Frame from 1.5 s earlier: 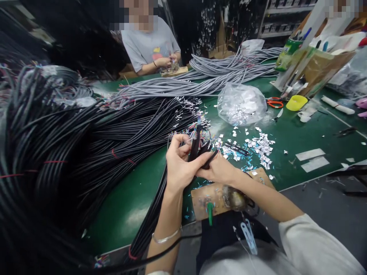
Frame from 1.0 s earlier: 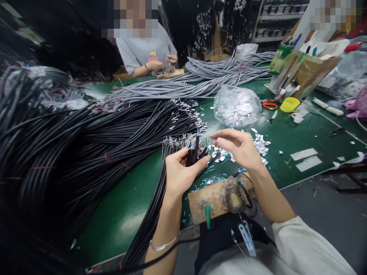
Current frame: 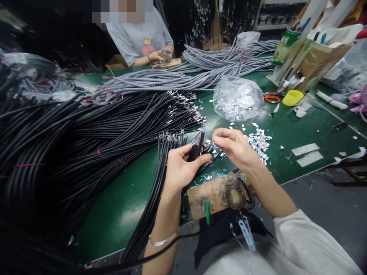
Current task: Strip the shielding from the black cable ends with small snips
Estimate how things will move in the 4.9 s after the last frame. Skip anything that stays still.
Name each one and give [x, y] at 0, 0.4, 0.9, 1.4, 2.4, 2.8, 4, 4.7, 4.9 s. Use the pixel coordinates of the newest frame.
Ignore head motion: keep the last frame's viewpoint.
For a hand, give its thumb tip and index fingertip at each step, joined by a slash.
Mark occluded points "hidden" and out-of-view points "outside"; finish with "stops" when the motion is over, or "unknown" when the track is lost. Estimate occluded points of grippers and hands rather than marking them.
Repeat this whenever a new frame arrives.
black cable bundle with red tie: [152, 206] [153, 205] [154, 202] [153, 202] [153, 203] [154, 203] [148, 205] [144, 207] [145, 206]
left hand: [214, 156]/[207, 153] [215, 158]/[211, 154] [215, 158]/[206, 150] [215, 158]/[206, 148] [213, 158]/[208, 152] [213, 158]/[210, 154] [210, 157]/[206, 154] [200, 149]/[201, 149] [205, 154]/[204, 154]
right hand: [212, 139]/[214, 144] [211, 139]/[215, 146] [211, 143]/[216, 149] [211, 144]/[214, 149] [210, 141]/[219, 150] [210, 141]/[220, 149] [211, 139]/[210, 144] [215, 134]/[213, 136] [204, 144]/[203, 142]

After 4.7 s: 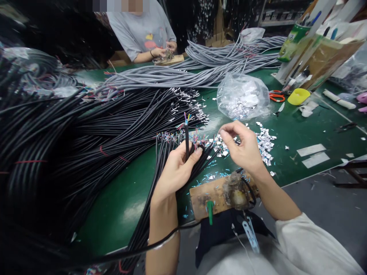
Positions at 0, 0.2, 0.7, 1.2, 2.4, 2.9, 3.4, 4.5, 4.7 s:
left hand: [205, 148]/[206, 148] [209, 153]/[208, 153] [209, 156]/[205, 151] [209, 154]/[208, 158] [207, 156]/[204, 153] [201, 153]/[195, 148] [212, 157]/[209, 150] [209, 156]/[201, 156] [207, 156]/[199, 156]
right hand: [221, 133]/[219, 135] [209, 144]/[208, 142] [209, 143]/[211, 147] [211, 141]/[215, 151] [208, 145]/[210, 149] [205, 157]/[203, 159] [213, 143]/[212, 147] [211, 144]/[209, 148] [209, 145]/[210, 151]

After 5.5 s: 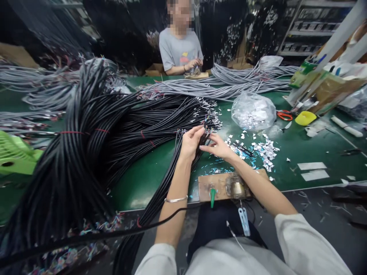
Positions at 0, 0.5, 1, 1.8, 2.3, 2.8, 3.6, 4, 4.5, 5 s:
black cable bundle with red tie: [159, 195] [160, 195] [162, 194] hidden hidden [142, 165] [164, 171] stops
small black snips: [244, 150] [244, 150] [244, 150] [244, 150] [244, 150] [243, 149] [266, 132] [267, 133] [263, 134] [244, 130]
single black cable: hidden hidden hidden hidden hidden hidden hidden hidden [181, 147] [208, 130]
pile of foil shielding scraps: [259, 150] [259, 150] [259, 150] [259, 150] [259, 150] [259, 150] [259, 150] [267, 155] [260, 148] [260, 148]
left hand: [205, 129]/[206, 126] [201, 133]/[201, 128] [192, 171]/[176, 151] unknown
right hand: [200, 148]/[200, 138] [197, 147]/[200, 147] [199, 147]/[202, 149] [201, 150]/[200, 153] [183, 168]/[177, 156] [241, 149]/[241, 149] [273, 135]/[267, 133] [272, 135]/[267, 134] [268, 136]/[263, 135] [234, 129]/[232, 129]

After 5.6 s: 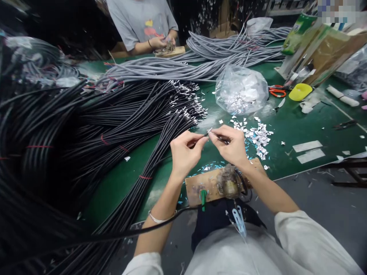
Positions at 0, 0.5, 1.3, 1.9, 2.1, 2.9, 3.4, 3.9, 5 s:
small black snips: [222, 138] [222, 136] [216, 139] [224, 138] [221, 136] [226, 140] [222, 147] [244, 120] [227, 135]
left hand: [208, 138]/[206, 139] [206, 138]/[205, 139] [199, 137]/[197, 140] [205, 138]/[206, 153] [210, 141]/[210, 148] [207, 137]/[209, 147] [211, 139]/[209, 145] [212, 140]/[212, 134] [208, 140]/[206, 144]
right hand: [210, 137]/[207, 136] [210, 135]/[210, 135] [208, 137]/[201, 134] [212, 136]/[210, 138] [211, 136]/[211, 141] [212, 138]/[210, 129] [213, 143]/[206, 137] [228, 119]/[226, 116] [215, 136]/[212, 134]

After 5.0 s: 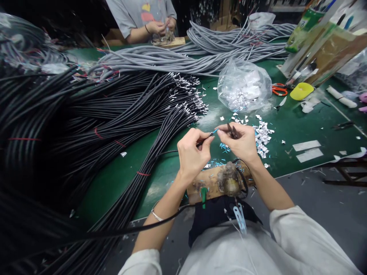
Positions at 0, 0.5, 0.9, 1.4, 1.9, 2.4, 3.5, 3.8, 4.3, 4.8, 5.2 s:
small black snips: [233, 132] [225, 141] [234, 134] [235, 125] [226, 142] [226, 136] [215, 139] [219, 137] [215, 135] [215, 137] [227, 133]
single black cable: [202, 140] [200, 138] [201, 139] [201, 138] [201, 138] [195, 137] [194, 142] [195, 140] [194, 140] [194, 140] [195, 137]
left hand: [212, 137]/[209, 141] [210, 132]/[211, 137] [210, 134]/[212, 140] [210, 137]/[208, 140] [209, 136]/[211, 130] [204, 136]/[207, 132] [201, 132]/[206, 145] [204, 134]/[209, 141] [200, 131]/[204, 144] [202, 132]/[204, 146] [204, 133]/[207, 138]
right hand: [219, 132]/[215, 131] [215, 137]/[212, 135] [217, 129]/[216, 131] [220, 123]/[214, 134] [214, 140]/[214, 148] [215, 138]/[210, 131] [213, 143]/[209, 132] [215, 140]/[211, 133] [212, 141]/[210, 130] [212, 141]/[209, 133] [217, 135]/[213, 128]

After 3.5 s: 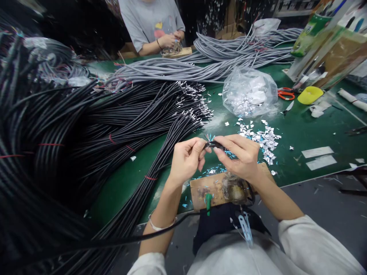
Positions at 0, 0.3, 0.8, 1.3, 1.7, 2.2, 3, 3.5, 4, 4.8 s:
small black snips: [219, 146] [223, 144] [219, 143] [219, 144] [231, 141] [230, 146] [229, 146] [231, 143] [231, 143] [228, 149]
single black cable: [199, 149] [200, 148] [199, 147] [199, 148] [200, 145] [199, 146] [199, 146] [199, 145] [200, 148] [208, 151]
left hand: [206, 139]/[210, 152] [209, 142]/[214, 148] [205, 139]/[209, 151] [206, 139]/[208, 153] [209, 141]/[212, 145] [208, 145]/[206, 146] [209, 144]/[205, 147] [210, 143]/[205, 140] [207, 140]/[210, 153] [218, 145]/[215, 161]
right hand: [218, 150]/[213, 139] [219, 147]/[215, 141] [217, 148]/[214, 137] [216, 148]/[213, 140] [221, 142]/[217, 135] [218, 144]/[212, 140] [218, 144]/[212, 142] [220, 141]/[214, 139] [221, 142]/[216, 141] [229, 140]/[226, 142]

